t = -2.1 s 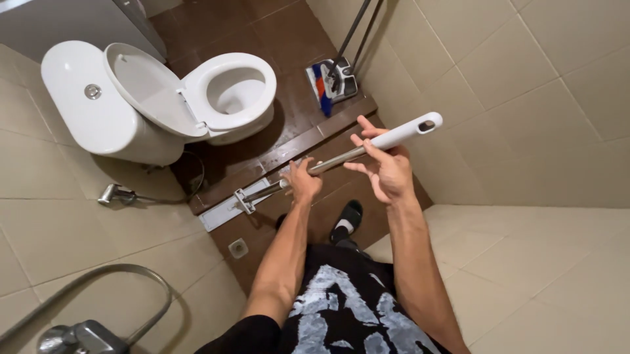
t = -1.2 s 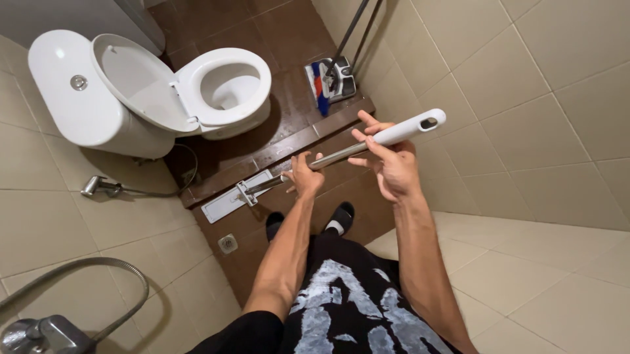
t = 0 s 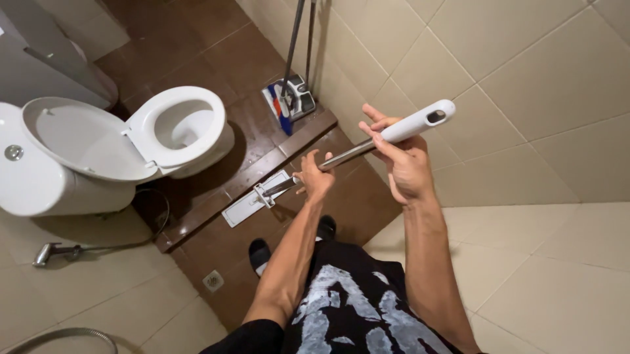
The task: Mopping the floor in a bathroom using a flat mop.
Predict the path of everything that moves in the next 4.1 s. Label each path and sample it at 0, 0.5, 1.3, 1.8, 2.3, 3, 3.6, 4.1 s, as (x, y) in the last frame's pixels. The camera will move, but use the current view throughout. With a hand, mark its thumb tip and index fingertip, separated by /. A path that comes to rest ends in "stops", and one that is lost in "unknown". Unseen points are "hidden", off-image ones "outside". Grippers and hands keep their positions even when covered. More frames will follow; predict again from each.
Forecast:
flat mop with metal pole and white grip: (333, 162) (354, 151) (363, 146) (321, 170) (287, 185) (241, 209) (223, 227) (236, 219)
left hand: (332, 156)/(316, 150) (351, 145)/(338, 139) (355, 162)/(349, 155) (315, 183)/(309, 175) (283, 195)/(281, 187) (242, 213)/(243, 203) (228, 222)/(229, 214) (237, 216)/(242, 211)
right hand: (376, 138)/(375, 126) (403, 125)/(404, 115) (423, 118)/(430, 106) (373, 144)/(377, 134) (323, 161)/(327, 152) (255, 192)/(260, 182) (228, 207)/(231, 202) (241, 194)/(252, 195)

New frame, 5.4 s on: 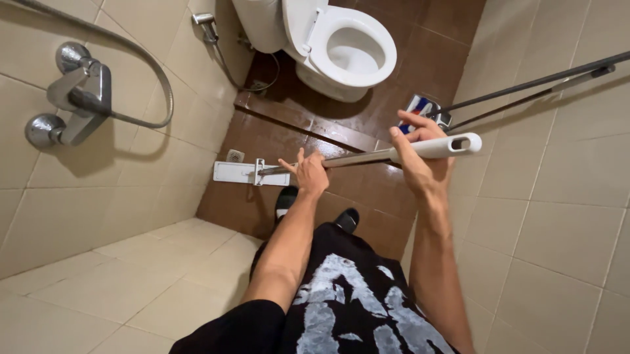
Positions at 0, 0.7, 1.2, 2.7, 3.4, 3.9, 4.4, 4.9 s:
flat mop with metal pole and white grip: (333, 162) (331, 158) (336, 151) (360, 164) (349, 170) (336, 177) (324, 188) (313, 192)
left hand: (327, 170)/(323, 159) (326, 160)/(332, 156) (332, 151)/(333, 144) (337, 154)/(346, 157) (332, 159)/(336, 163) (324, 169)/(329, 172) (314, 182)/(320, 184) (311, 192)/(312, 192)
right hand: (394, 133)/(398, 144) (388, 141)/(388, 155) (371, 155)/(377, 162) (416, 176)/(414, 176) (411, 161)/(404, 169) (403, 154)/(398, 166) (390, 156)/(386, 169) (369, 149)/(370, 161)

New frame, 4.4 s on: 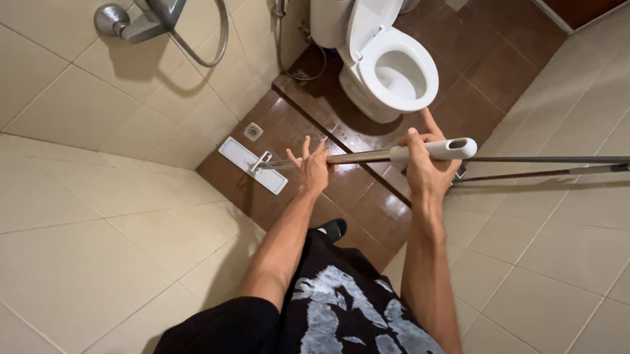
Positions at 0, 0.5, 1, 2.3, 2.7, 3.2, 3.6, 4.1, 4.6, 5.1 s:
flat mop with metal pole and white grip: (337, 159) (325, 160) (313, 162) (336, 179) (352, 176) (367, 170) (365, 161) (358, 153) (350, 147) (347, 143)
left hand: (326, 160)/(331, 163) (319, 168)/(320, 168) (314, 170)/(309, 168) (337, 168)/(324, 156) (352, 160)/(343, 150) (365, 154)/(360, 144) (363, 144)/(358, 139) (359, 139)/(358, 138) (358, 139)/(357, 136) (352, 148)/(353, 146)
right hand: (413, 133)/(405, 146) (395, 127)/(391, 139) (377, 122)/(376, 135) (407, 166)/(394, 128) (429, 174)/(420, 130) (437, 185)/(437, 137) (417, 183)/(416, 139) (408, 176)/(404, 137) (387, 179)/(382, 147) (385, 166)/(378, 141)

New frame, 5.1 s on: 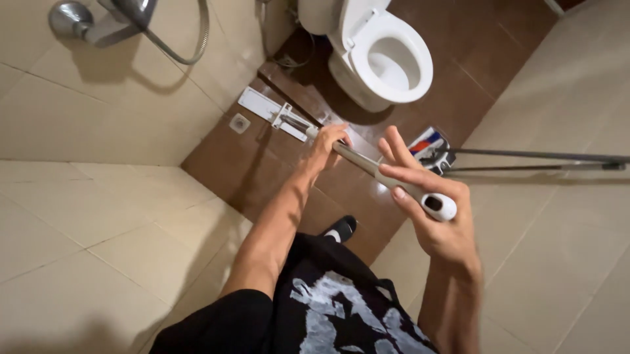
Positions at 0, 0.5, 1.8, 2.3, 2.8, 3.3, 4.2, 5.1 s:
flat mop with metal pole and white grip: (345, 151) (357, 152) (462, 216) (431, 188) (414, 175) (396, 170) (365, 155) (363, 153)
left hand: (347, 148)/(347, 146) (354, 143)/(355, 144) (423, 202)/(439, 188) (400, 169)/(409, 165) (383, 163)/(393, 157) (367, 156)/(373, 151) (341, 136)/(345, 137) (344, 139)/(349, 139)
right hand: (392, 193)/(385, 167) (410, 191)/(402, 166) (580, 287)/(588, 249) (534, 250)/(536, 220) (509, 231)/(513, 209) (476, 231)/(482, 205) (429, 200)/(428, 188) (448, 177)/(444, 177)

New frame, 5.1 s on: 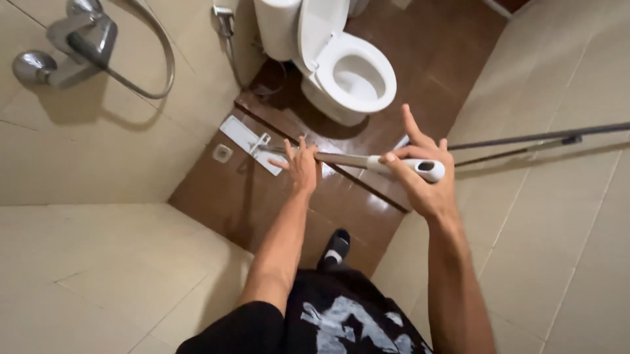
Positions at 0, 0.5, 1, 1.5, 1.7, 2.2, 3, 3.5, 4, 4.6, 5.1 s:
flat mop with metal pole and white grip: (325, 157) (314, 172) (305, 181) (294, 193) (289, 200) (296, 211) (306, 220) (322, 218) (352, 213) (383, 214) (418, 212)
left hand: (313, 150)/(319, 150) (297, 168)/(304, 170) (296, 177)/(299, 180) (281, 188)/(287, 189) (287, 200)/(284, 200) (300, 206)/(278, 190) (288, 207)/(295, 191) (304, 202)/(311, 190) (340, 208)/(343, 186) (364, 198)/(370, 185) (393, 194)/(404, 181)
right hand: (387, 161)/(387, 163) (390, 157)/(384, 159) (377, 166)/(370, 165) (361, 170)/(351, 163) (355, 175)/(342, 162) (349, 204)/(340, 177) (342, 234)/(334, 207) (363, 233)/(355, 206) (398, 234)/(391, 206) (441, 240)/(438, 210) (480, 245)/(479, 218)

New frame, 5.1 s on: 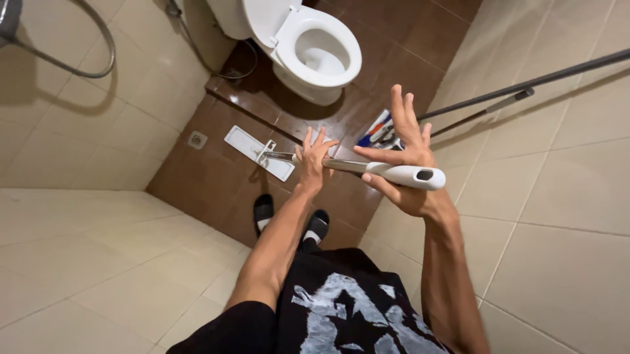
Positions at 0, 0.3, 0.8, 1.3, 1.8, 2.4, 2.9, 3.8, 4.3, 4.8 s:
flat mop with metal pole and white grip: (334, 164) (349, 165) (350, 162) (340, 161) (311, 171) (276, 179) (255, 195) (229, 207) (246, 206) (267, 199)
left hand: (329, 156)/(338, 142) (344, 157)/(353, 143) (342, 148)/(341, 151) (331, 153)/(331, 156) (302, 165)/(303, 170) (268, 174)/(271, 180) (248, 192)/(249, 194) (233, 197)/(235, 199) (249, 198)/(249, 198) (262, 187)/(266, 193)
right hand: (362, 181)/(357, 153) (376, 188)/(371, 162) (386, 168)/(385, 154) (379, 155)/(381, 146) (358, 151)/(352, 144) (305, 163)/(304, 159) (282, 185)/(280, 181) (249, 211)/(251, 202) (273, 208)/(275, 200) (295, 189)/(296, 181)

